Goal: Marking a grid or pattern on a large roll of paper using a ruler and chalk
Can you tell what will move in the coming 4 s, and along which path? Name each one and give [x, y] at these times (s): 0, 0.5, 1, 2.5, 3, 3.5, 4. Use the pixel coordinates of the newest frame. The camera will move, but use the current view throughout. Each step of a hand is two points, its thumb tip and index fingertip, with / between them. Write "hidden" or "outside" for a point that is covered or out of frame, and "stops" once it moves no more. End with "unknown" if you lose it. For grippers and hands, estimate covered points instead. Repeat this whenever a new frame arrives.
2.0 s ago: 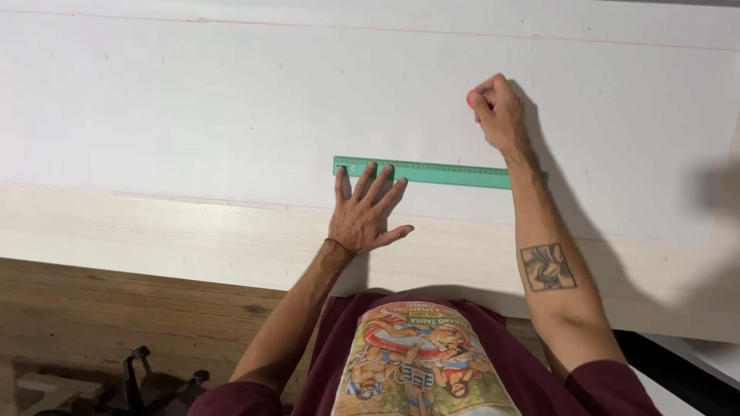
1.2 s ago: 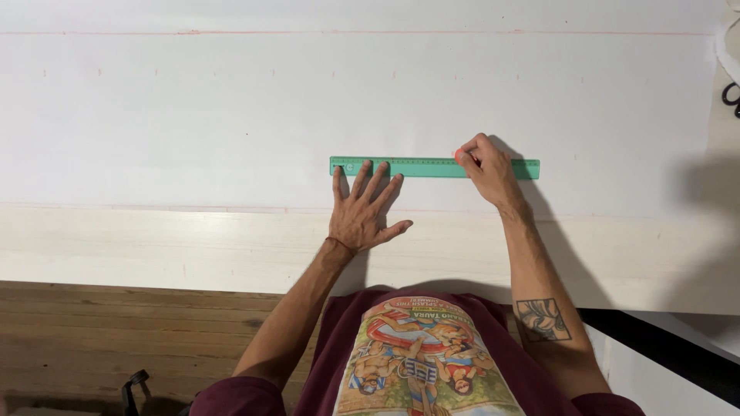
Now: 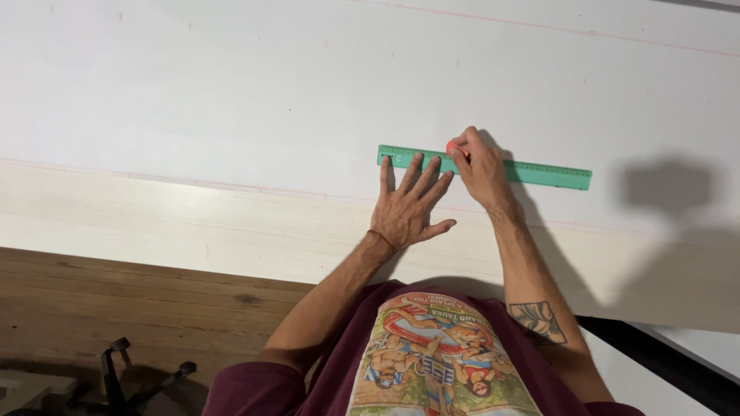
pink tailor's chalk: [453, 148] [452, 145] [451, 144] [387, 142] stops
left hand: [456, 222]/[453, 172] [455, 218]/[452, 170] [454, 217]/[451, 169] [440, 232]/[439, 178] stops
right hand: [449, 150]/[455, 146] [449, 146]/[454, 140] [447, 147]/[452, 141] [384, 143]/[391, 135] stops

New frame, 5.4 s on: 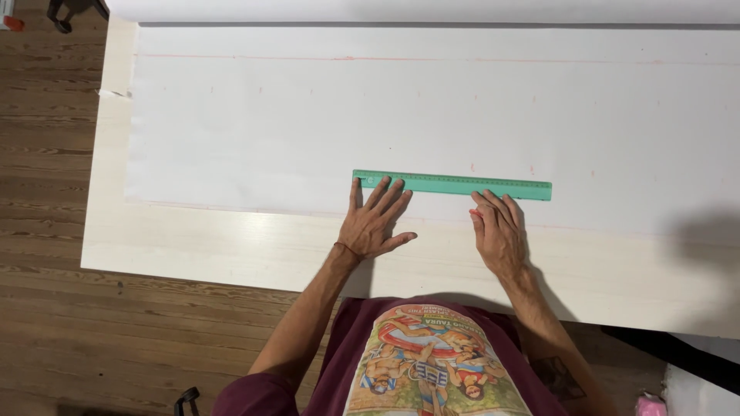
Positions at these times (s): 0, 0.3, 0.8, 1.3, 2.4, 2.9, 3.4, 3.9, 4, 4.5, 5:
green plastic ruler: [452, 185] [444, 185] [460, 180] [459, 177] [458, 177] [457, 176] [457, 175] [450, 173] [446, 171] [441, 170] [438, 171]
pink tailor's chalk: [474, 213] [472, 210] [480, 207] [478, 206] [479, 204] [478, 204] [479, 182] [417, 159] stops
left hand: [416, 237]/[413, 192] [409, 236]/[405, 190] [426, 233]/[420, 188] [427, 230]/[419, 184] [426, 232]/[418, 185] [425, 231]/[418, 184] [430, 229]/[420, 181] [424, 224]/[416, 179] [421, 222]/[413, 178] stops
right hand: [468, 214]/[476, 211] [466, 212]/[473, 209] [474, 207]/[480, 205] [472, 207]/[479, 205] [472, 205]/[479, 203] [472, 205]/[478, 202] [478, 183]/[478, 182] [415, 160]/[420, 156] [412, 159]/[417, 155] [414, 160]/[417, 157] [409, 155]/[414, 149]

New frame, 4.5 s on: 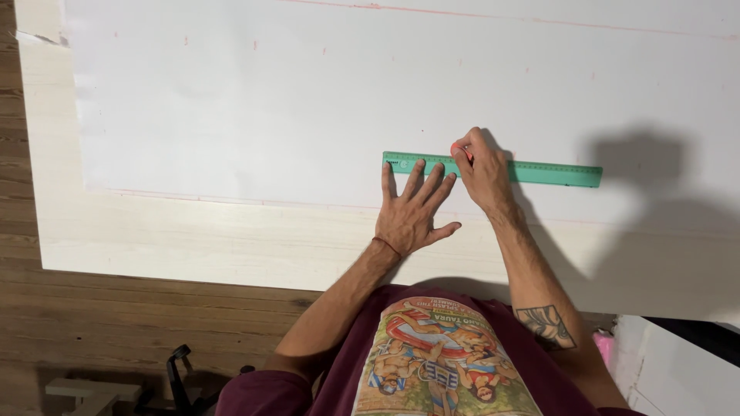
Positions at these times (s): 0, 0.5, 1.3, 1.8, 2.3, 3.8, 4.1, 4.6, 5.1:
green plastic ruler: [493, 170] [490, 172] [489, 171] [483, 174] [479, 172] [449, 188] [403, 183] [366, 175] [368, 173]
pink tailor's chalk: [457, 149] [457, 146] [464, 127] [395, 146] [390, 144] [483, 173] [441, 209] [399, 208] [403, 204]
left hand: [462, 222]/[456, 175] [461, 223]/[455, 176] [460, 226]/[454, 178] [446, 239]/[443, 185] [444, 236]/[441, 182] [420, 244]/[411, 189] [368, 242]/[359, 189] [326, 234]/[321, 182] [332, 230]/[324, 178]
right hand: [456, 151]/[459, 147] [451, 145]/[457, 138] [468, 124]/[473, 121] [390, 150]/[397, 142] [387, 149]/[393, 142] [485, 175]/[492, 170] [439, 211]/[443, 208] [393, 211]/[402, 207] [398, 208]/[406, 205]

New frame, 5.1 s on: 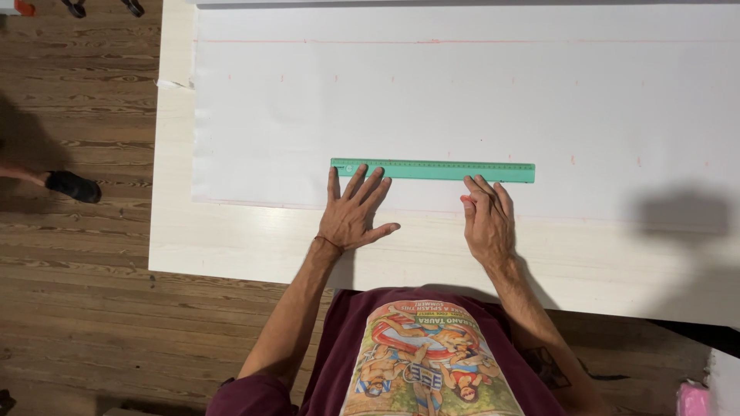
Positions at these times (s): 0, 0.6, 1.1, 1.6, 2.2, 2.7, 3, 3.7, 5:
green plastic ruler: [432, 171] [433, 168] [433, 167] [431, 167] [417, 163] [411, 160] [412, 159] [411, 160] [403, 163]
pink tailor's chalk: [466, 199] [466, 197] [466, 197] [468, 192] [390, 150] [387, 146] [388, 146] [391, 144] [332, 148]
left hand: [399, 226]/[392, 179] [399, 225]/[392, 176] [400, 225]/[392, 176] [401, 224]/[391, 174] [392, 215]/[383, 169] [388, 210]/[378, 166] [389, 209]/[379, 166] [387, 209]/[378, 166] [378, 227]/[374, 177]
right hand: [462, 202]/[469, 200] [462, 201]/[468, 199] [464, 199]/[469, 199] [466, 194]/[469, 189] [385, 148]/[395, 146] [382, 146]/[391, 142] [383, 148]/[392, 144] [385, 146]/[394, 143] [327, 151]/[336, 145]

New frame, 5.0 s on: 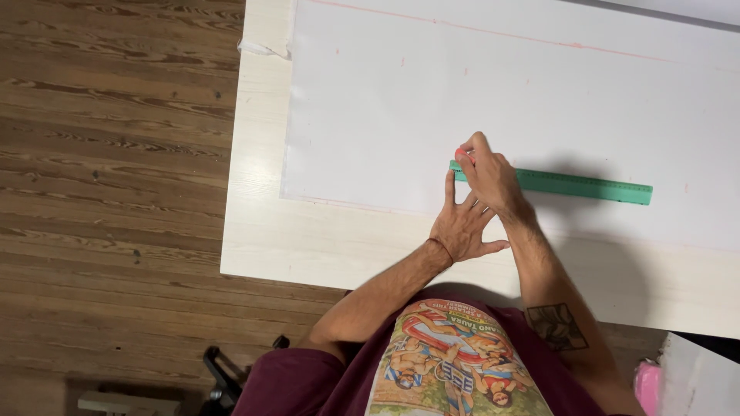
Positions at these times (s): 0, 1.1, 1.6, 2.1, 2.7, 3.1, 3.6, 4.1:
green plastic ruler: [550, 183] [552, 184] [545, 193] [480, 181] [442, 174] [442, 171] stops
pink tailor's chalk: [461, 154] [462, 150] [544, 154] [499, 212] [462, 204] [462, 202] [463, 200] [435, 163]
left hand: [508, 246]/[505, 192] [505, 244]/[504, 195] [502, 245]/[501, 195] [435, 232]/[430, 184] [396, 225]/[395, 176] [396, 224]/[395, 174] [397, 223]/[395, 173] [405, 220]/[397, 171]
right hand: [457, 157]/[463, 151] [457, 153]/[463, 147] [546, 151]/[546, 150] [494, 214]/[498, 213] [457, 208]/[464, 204] [458, 203]/[463, 200] [458, 203]/[463, 200] [437, 165]/[435, 163]

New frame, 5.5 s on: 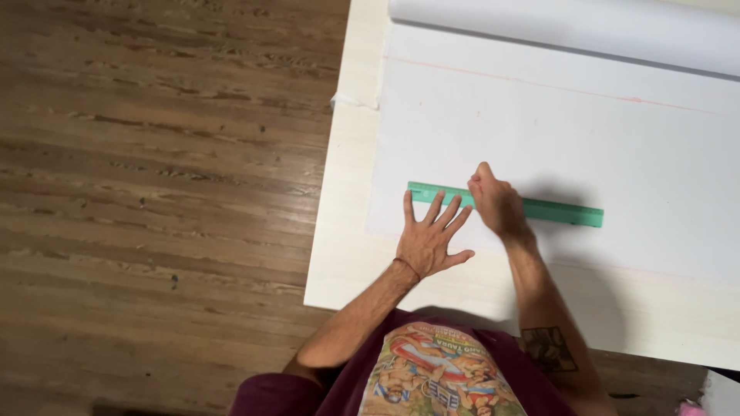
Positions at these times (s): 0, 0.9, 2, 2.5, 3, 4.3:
green plastic ruler: [505, 205] [504, 208] [499, 208] [499, 209] [500, 208] [476, 248]
pink tailor's chalk: [474, 180] [473, 183] [418, 177] [422, 173] [421, 176] [599, 299]
left hand: [473, 253]/[471, 208] [472, 254]/[470, 209] [467, 266]/[458, 220] [466, 265]/[462, 219] [467, 262]/[460, 218] [413, 284]/[412, 252]
right hand: [469, 184]/[473, 182] [468, 184]/[476, 184] [416, 182]/[420, 177] [416, 178]/[422, 172] [417, 180]/[422, 176] [601, 304]/[594, 299]

